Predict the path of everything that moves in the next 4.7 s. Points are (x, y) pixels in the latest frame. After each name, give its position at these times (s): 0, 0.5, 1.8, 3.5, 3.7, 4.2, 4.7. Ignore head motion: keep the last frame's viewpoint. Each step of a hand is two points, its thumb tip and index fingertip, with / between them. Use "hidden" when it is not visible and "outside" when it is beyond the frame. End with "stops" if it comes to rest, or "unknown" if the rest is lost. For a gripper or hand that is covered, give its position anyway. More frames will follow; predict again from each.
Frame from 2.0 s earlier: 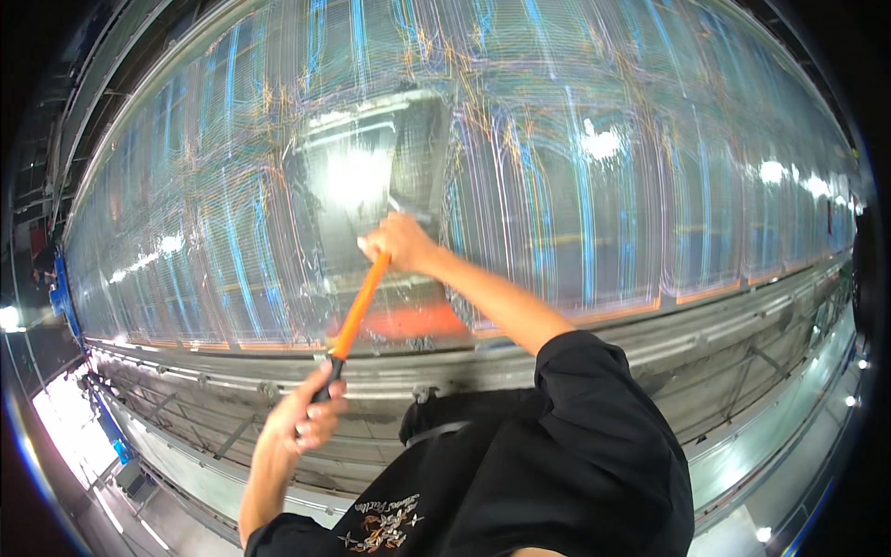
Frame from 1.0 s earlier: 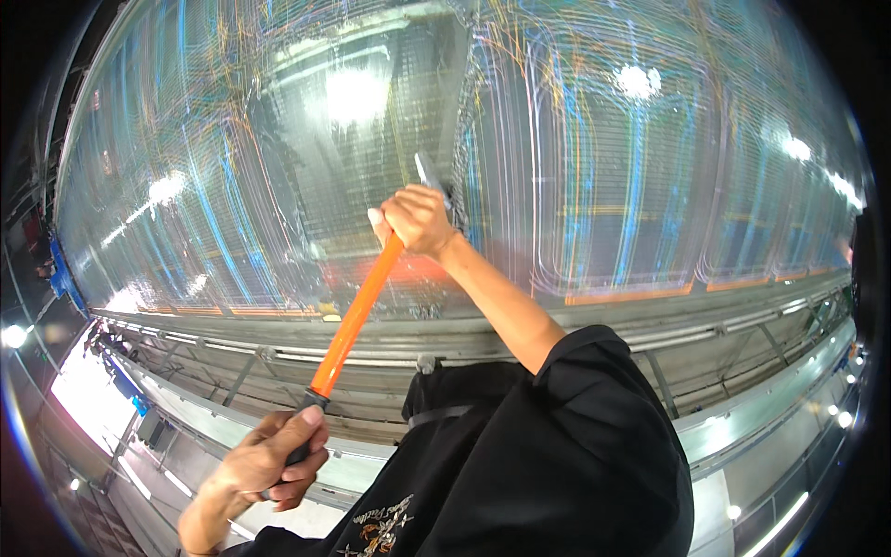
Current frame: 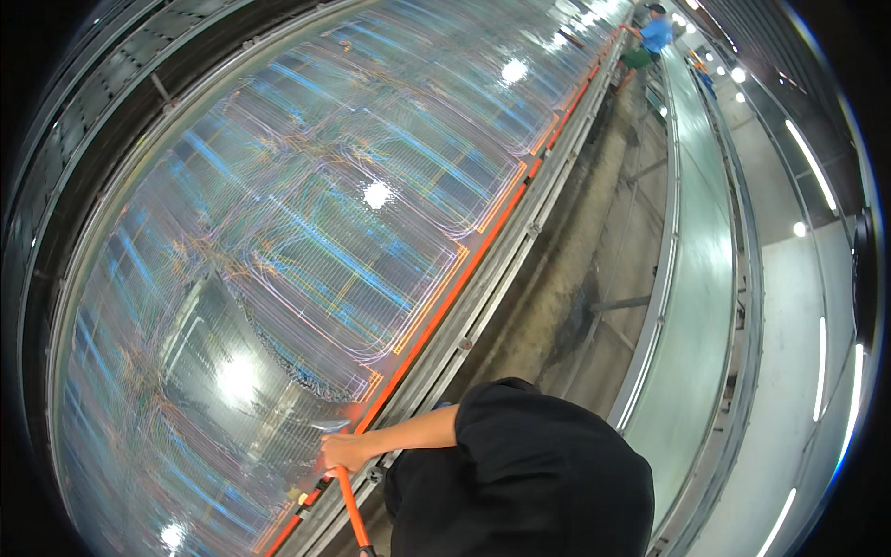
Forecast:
orange long-handled scraper with black grip: (352, 507) (366, 485) (326, 493) (294, 478) (376, 508) (345, 484) (193, 332)
left hand: (360, 547)/outside (359, 527)/(374, 547) (336, 543)/outside (287, 513)/(306, 531) (384, 553)/outside (347, 526)/(372, 545) (172, 359)/(176, 377)
right hand: (333, 478)/(344, 466) (340, 450)/(356, 442) (300, 456)/(316, 447) (276, 428)/(285, 420) (347, 464)/(361, 458) (315, 434)/(329, 427) (192, 288)/(205, 284)

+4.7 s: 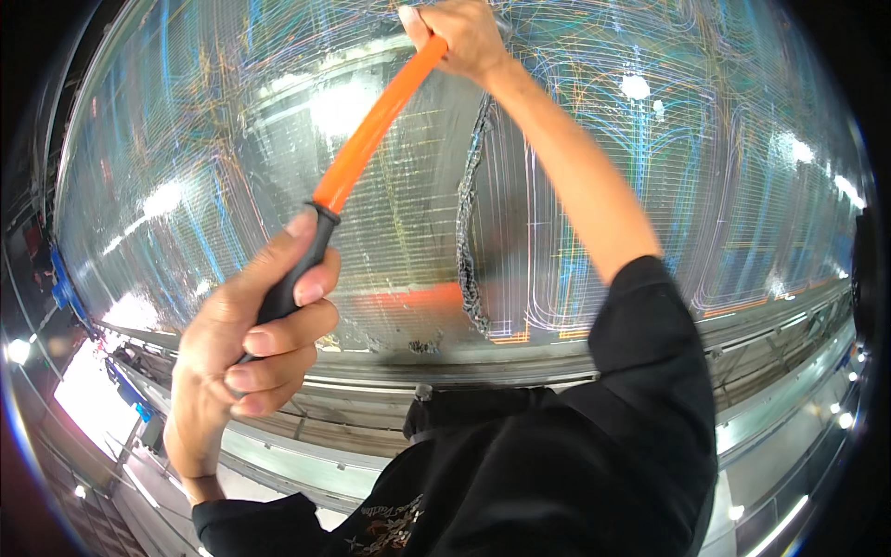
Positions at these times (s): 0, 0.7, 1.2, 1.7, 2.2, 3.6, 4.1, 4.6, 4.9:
orange long-handled scraper with black grip: (361, 145) (417, 436) (417, 430) (360, 208) (368, 353) (400, 181) (396, 347) (457, 429) (434, 427)
left hand: (286, 228)/(288, 307) (391, 481)/(397, 496) (400, 487)/(400, 507) (293, 307)/(303, 386) (341, 428)/(353, 461) (350, 264)/(356, 341) (374, 410)/(385, 436) (435, 471)/(433, 487) (415, 486)/(414, 507)
right hand: (400, 39)/(427, 49) (421, 371)/(440, 373) (420, 342)/(440, 347) (401, 80)/(428, 96) (376, 267)/(390, 263) (426, 65)/(431, 62) (393, 248)/(421, 251) (467, 354)/(482, 359) (436, 336)/(453, 342)

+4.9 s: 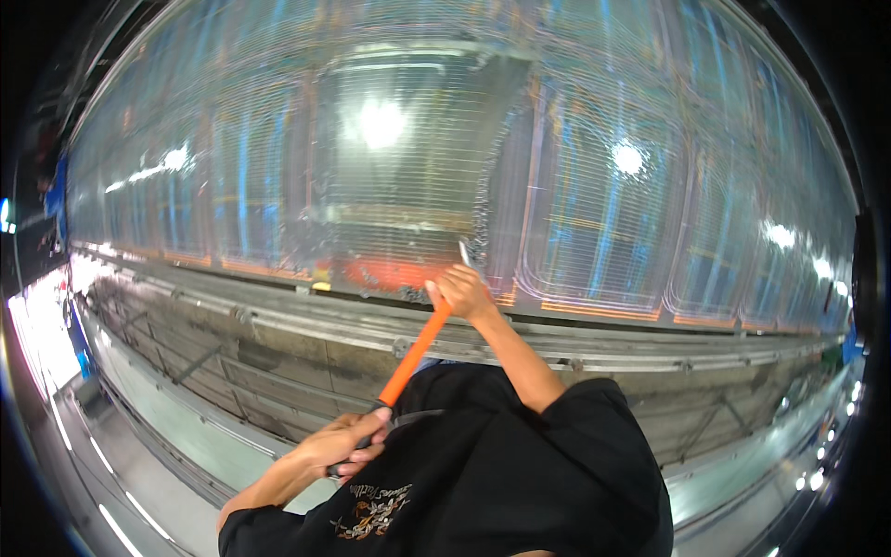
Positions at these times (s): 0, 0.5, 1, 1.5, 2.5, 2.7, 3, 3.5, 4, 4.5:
orange long-handled scraper with black grip: (414, 358) (438, 104) (374, 272) (424, 394) (444, 130) (372, 273) (394, 393) (396, 264) (463, 124) (393, 391)
left hand: (384, 408)/(373, 442) (382, 106)/(371, 132) (329, 324)/(328, 361) (389, 433)/(393, 448) (405, 144)/(405, 177) (330, 322)/(330, 358) (358, 436)/(355, 462) (357, 304)/(350, 347) (421, 145)/(429, 170) (365, 431)/(358, 455)
right hand: (430, 281)/(444, 292) (466, 67)/(481, 89) (392, 216)/(410, 224) (445, 326)/(460, 336) (458, 82)/(475, 100) (392, 214)/(409, 222) (406, 329)/(421, 336) (417, 185)/(435, 201) (477, 81)/(493, 91) (409, 321)/(427, 331)

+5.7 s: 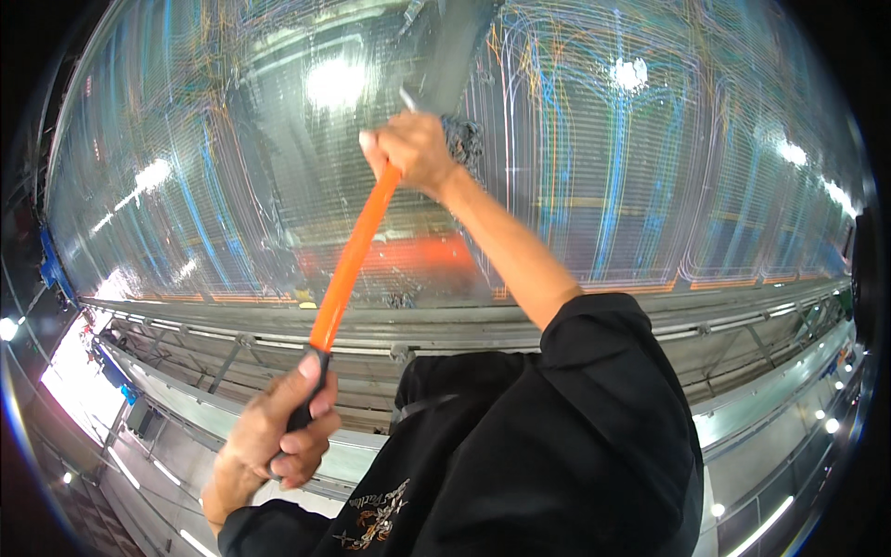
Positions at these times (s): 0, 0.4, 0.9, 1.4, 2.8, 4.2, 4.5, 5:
orange long-handled scraper with black grip: (351, 260) (394, 111) (415, 397) (432, 391) (438, 404) (371, 298) (429, 401) (408, 364)
left hand: (315, 342)/(320, 403) (330, 188)/(341, 245) (392, 444)/(396, 464) (416, 452)/(413, 473) (416, 448)/(428, 460) (343, 374)/(353, 409) (407, 446)/(415, 462) (389, 434)/(389, 463)
right hand: (370, 135)/(398, 150) (405, 21)/(436, 37) (415, 325)/(434, 330) (429, 299)/(447, 305) (436, 342)/(457, 340) (373, 203)/(401, 209) (432, 333)/(452, 334) (410, 260)/(435, 268)

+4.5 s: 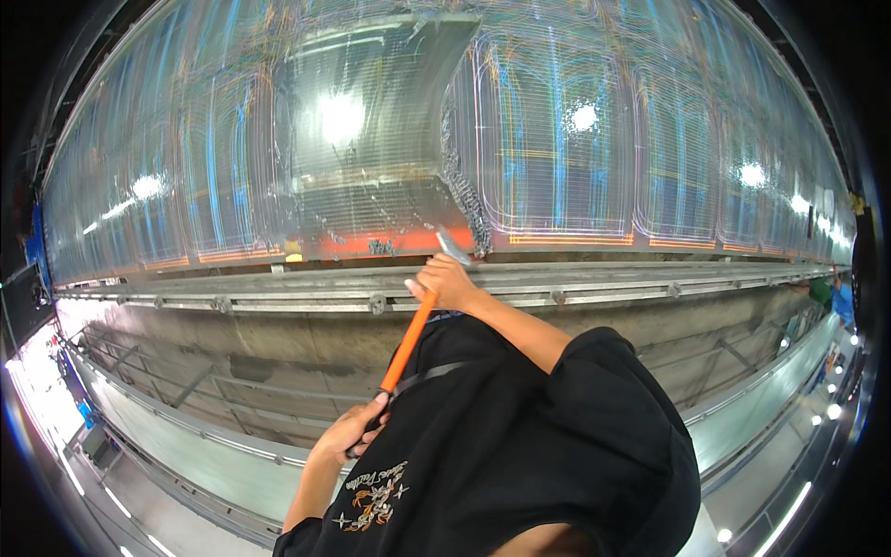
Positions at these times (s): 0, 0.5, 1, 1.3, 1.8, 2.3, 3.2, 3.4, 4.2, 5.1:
orange long-handled scraper with black grip: (406, 345) (390, 263) (392, 63) (396, 85) (414, 346) (409, 290) (396, 135) (388, 285) (438, 303) (390, 186)
left hand: (380, 390)/(388, 419) (368, 308)/(362, 351) (364, 59)/(353, 75) (364, 95)/(361, 120) (388, 391)/(389, 421) (389, 335)/(387, 376) (369, 158)/(380, 181) (367, 338)/(378, 371) (428, 353)/(427, 394) (359, 219)/(366, 247)
right hand: (411, 280)/(430, 285) (397, 199)/(417, 208) (419, 26)/(438, 45) (405, 49)/(427, 66) (418, 282)/(437, 289) (408, 218)/(427, 227) (396, 93)/(413, 105) (380, 228)/(403, 231) (426, 235)/(445, 245) (390, 135)/(414, 145)

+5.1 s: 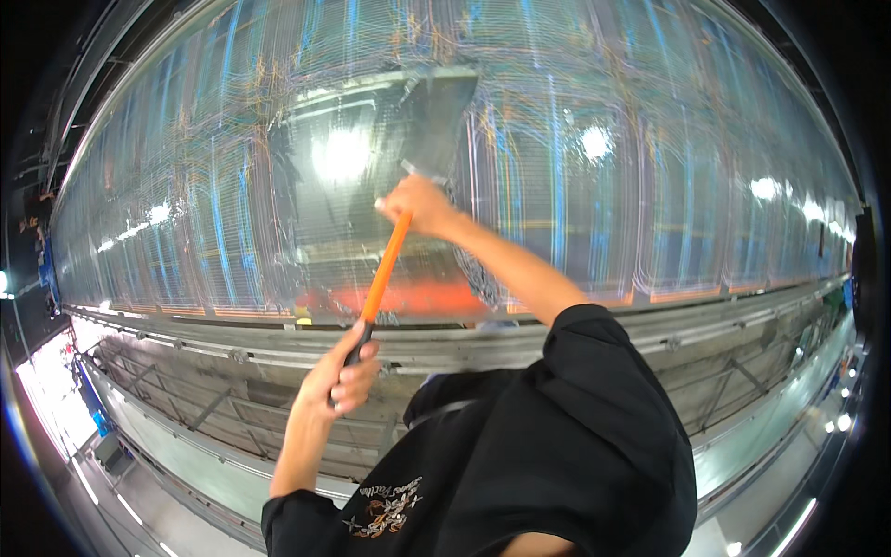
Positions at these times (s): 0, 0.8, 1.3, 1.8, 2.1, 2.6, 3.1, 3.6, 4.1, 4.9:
orange long-handled scraper with black grip: (383, 274) (438, 384) (381, 199) (389, 223) (399, 389) (439, 385) (373, 243) (413, 147) (411, 411) (387, 290)
left hand: (354, 322)/(362, 354) (426, 433)/(424, 463) (340, 233)/(340, 285) (353, 265)/(367, 297) (378, 438)/(391, 465) (422, 431)/(426, 461) (333, 270)/(326, 323) (381, 174)/(390, 204) (391, 454)/(403, 477) (354, 329)/(357, 375)
right hand: (382, 208)/(407, 216) (431, 314)/(452, 318) (388, 138)/(409, 152) (389, 161)/(415, 170) (389, 331)/(408, 331) (437, 309)/(457, 317) (394, 172)/(409, 191) (413, 92)/(437, 103) (407, 358)/(426, 355) (396, 211)/(413, 225)

